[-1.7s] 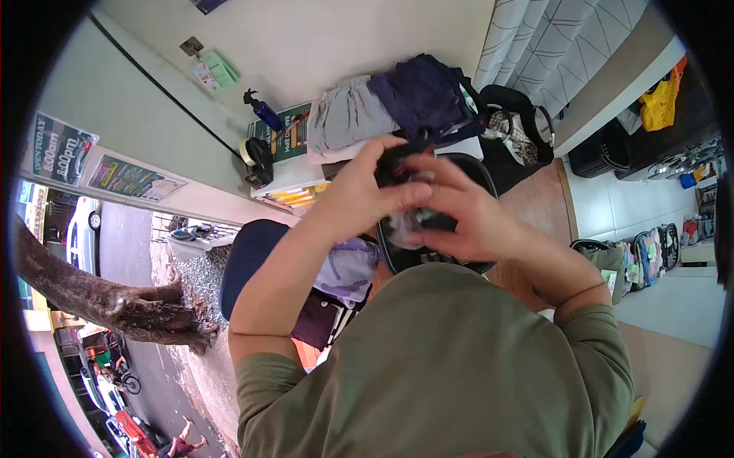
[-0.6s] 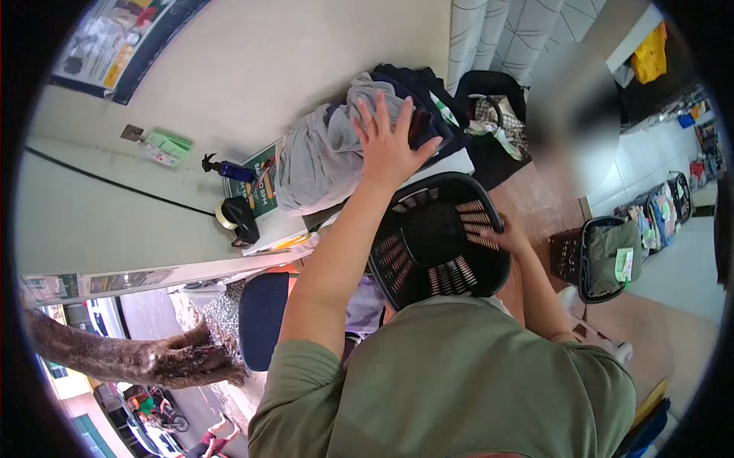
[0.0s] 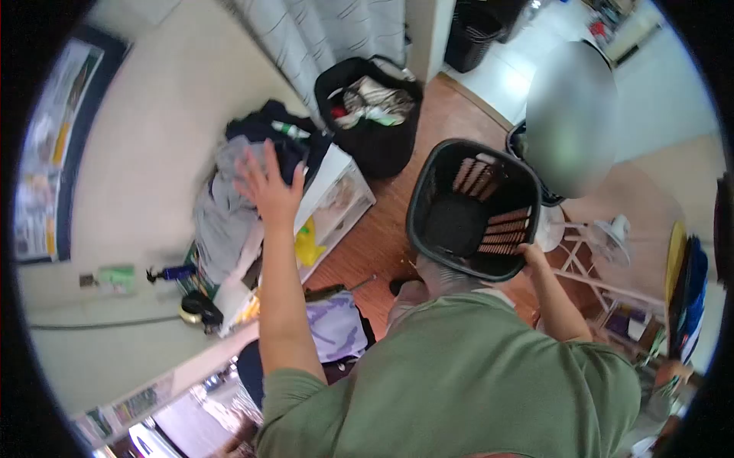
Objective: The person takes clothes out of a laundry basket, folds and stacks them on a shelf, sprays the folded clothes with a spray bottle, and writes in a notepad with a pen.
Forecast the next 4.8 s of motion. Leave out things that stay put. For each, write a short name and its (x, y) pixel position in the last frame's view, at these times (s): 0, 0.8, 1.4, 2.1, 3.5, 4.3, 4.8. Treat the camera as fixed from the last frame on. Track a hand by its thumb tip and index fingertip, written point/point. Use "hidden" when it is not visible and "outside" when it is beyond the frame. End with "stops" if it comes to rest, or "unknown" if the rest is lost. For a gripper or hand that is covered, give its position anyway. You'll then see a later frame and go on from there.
black plastic laundry basket: (473, 210) (514, 59) (507, 2) hidden hidden hidden hidden
purple patterned sweater: (335, 325) (335, 325) (335, 325) (335, 325) (335, 325) (317, 326) (308, 336)
right hand: (517, 248)/(516, 235) (540, 86)/(533, 82) (524, 12)/(517, 11) (465, 44)/(466, 47) (230, 174)/(212, 164) (329, 305)/(321, 291) (298, 317)/(314, 315)

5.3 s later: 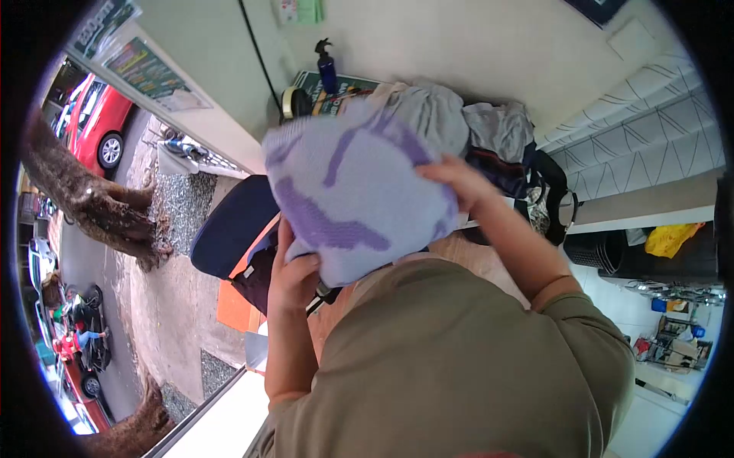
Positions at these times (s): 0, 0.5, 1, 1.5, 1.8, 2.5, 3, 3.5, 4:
purple patterned sweater: (358, 189) (521, 117) (496, 134) (494, 138) (505, 132) (510, 138) stops
camouflage shorts: (316, 252) (316, 252) (316, 252) (316, 252) (333, 242) (335, 231) (231, 158) (301, 139) (421, 148)
left hand: (319, 264)/(307, 206) (548, 159)/(505, 117) (542, 153)/(533, 154) (397, 231)/(395, 231) (317, 259)/(298, 271) (300, 235)/(295, 224) (178, 255)/(185, 214) (211, 248)/(218, 193) (373, 121)/(382, 124)
right hand: (418, 171)/(409, 164) (579, 123)/(571, 105) (527, 98)/(522, 91) (481, 141)/(472, 118) (477, 127)/(467, 106) (398, 227)/(397, 222) (371, 84)/(350, 80) (517, 91)/(494, 39) (552, 164)/(539, 148)

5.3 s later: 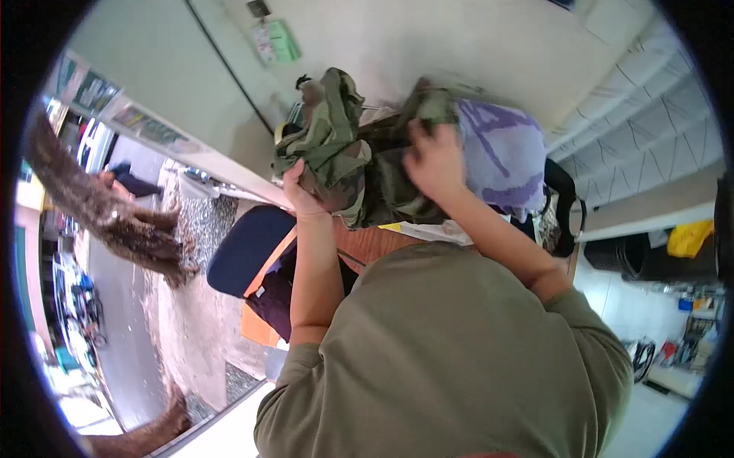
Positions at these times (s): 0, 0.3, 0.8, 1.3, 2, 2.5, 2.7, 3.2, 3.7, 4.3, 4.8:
camouflage shorts: (373, 155) (402, 151) (395, 156) (387, 110) (389, 131) (387, 148) (384, 150) (373, 142) stops
plain black folded pants: hidden hidden hidden hidden (298, 268) (298, 268) (298, 268) (305, 274) (297, 269) (392, 164) (491, 139)
left hand: (297, 163)/(306, 135) (452, 166)/(449, 139) (339, 169)/(334, 169) (320, 116)/(337, 116) (433, 139)/(421, 108) (436, 148)/(421, 128) (407, 197)/(399, 178) (333, 299)/(332, 307) (323, 278)/(320, 275) (322, 190)/(316, 153) (456, 98)/(438, 67)
right hand: (413, 152)/(416, 124) (452, 175)/(441, 161) (436, 161)/(455, 146) (448, 92)/(451, 76) (432, 108)/(434, 73) (413, 113)/(411, 99) (418, 103)/(418, 95) (318, 273)/(310, 266) (331, 251)/(331, 256) (523, 135)/(527, 105) (529, 122)/(544, 90)

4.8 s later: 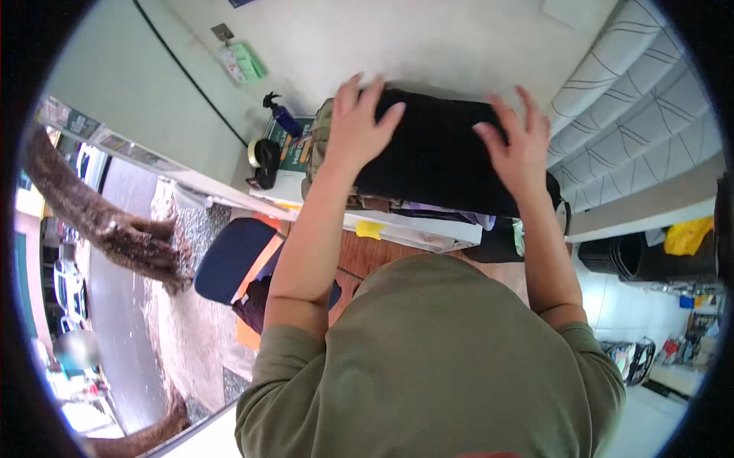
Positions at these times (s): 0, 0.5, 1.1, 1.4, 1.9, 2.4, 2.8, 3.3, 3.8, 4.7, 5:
plain black folded pants: (436, 151) (451, 166) (464, 162) stops
folded stack with maroon shirt: (252, 303) (252, 303) (252, 303) (262, 312) (253, 304) (246, 317) (280, 159) (360, 132) (362, 135) (346, 130) (346, 130)
folded stack with white-lettered black shirt: (298, 330) (298, 330) (298, 330) (298, 330) (298, 330) (298, 330) (298, 330) (298, 330) (298, 330) (279, 308) (293, 301)
left hand: (399, 110)/(381, 79) (434, 142)/(420, 111) (291, 347)/(294, 344) (274, 344)/(278, 344) (269, 341)/(266, 334) (235, 315)/(249, 302) (192, 173)/(232, 157) (332, 129)/(311, 103) (404, 162)/(406, 132) (281, 331)/(279, 332) (266, 321)/(273, 332)
right hand: (479, 130)/(494, 92) (457, 164)/(454, 127) (263, 328)/(257, 326) (289, 339)/(263, 330) (275, 327)/(260, 320) (230, 324)/(223, 292) (254, 174)/(286, 149) (363, 124)/(400, 111) (478, 144)/(481, 130) (283, 295)/(280, 285) (286, 300)/(299, 297)

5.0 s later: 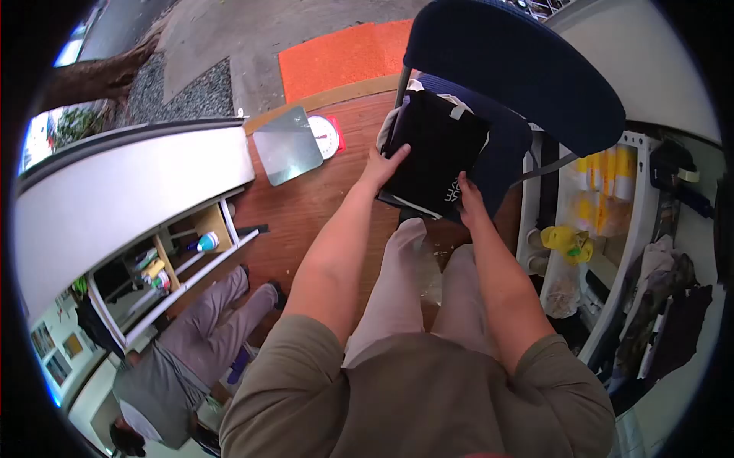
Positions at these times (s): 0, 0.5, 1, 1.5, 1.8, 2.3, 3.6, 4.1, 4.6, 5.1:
folded stack with white-lettered black shirt: (434, 152) (428, 173) (649, 328) (647, 377) (646, 392) (649, 403) (655, 425) (654, 406) (650, 417) (642, 399)
black shirt with small logo: hidden hidden hidden hidden hidden hidden (675, 377) (681, 382) (677, 354) (674, 339)
left hand: (408, 149)/(376, 150) (421, 174)/(413, 174) (637, 427)/(666, 373) (650, 396)/(675, 367) (651, 401)/(672, 367) unknown
right hand: (461, 171)/(460, 176) (475, 194)/(458, 196) (629, 442)/(634, 411) (629, 423)/(626, 407) (630, 442)/(634, 447) (625, 431)/(640, 431) unknown

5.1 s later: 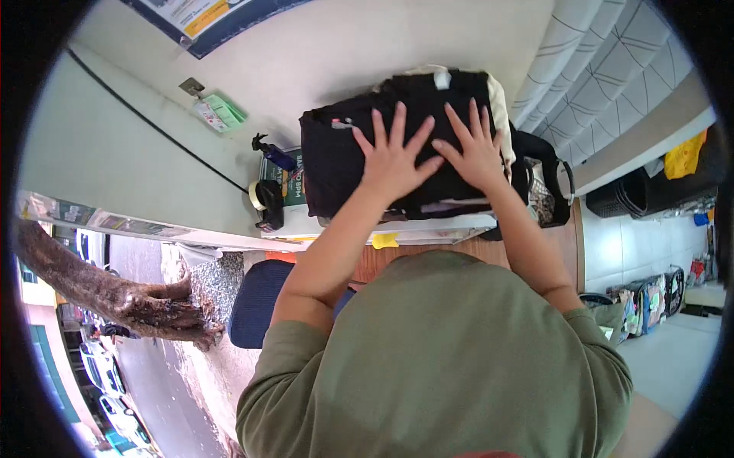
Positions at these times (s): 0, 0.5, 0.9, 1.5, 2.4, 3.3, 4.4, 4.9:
blue spray bottle: (275, 155) (273, 152) (272, 150) (455, 273) (408, 276) (314, 208) (542, 246) (527, 233)
left hand: (439, 163)/(431, 121) (259, 135)/(249, 129) (286, 146)/(276, 150) (454, 286)/(443, 258) (354, 363)/(351, 362) (303, 355)/(304, 352) (367, 312)/(363, 308) (348, 319)/(344, 314)
right hand: (435, 145)/(447, 108) (520, 135)/(520, 125) (517, 217)/(517, 206) (441, 287)/(479, 231) (379, 256)/(394, 239) (300, 217)/(312, 204) (557, 207)/(545, 218) (528, 181)/(526, 177)

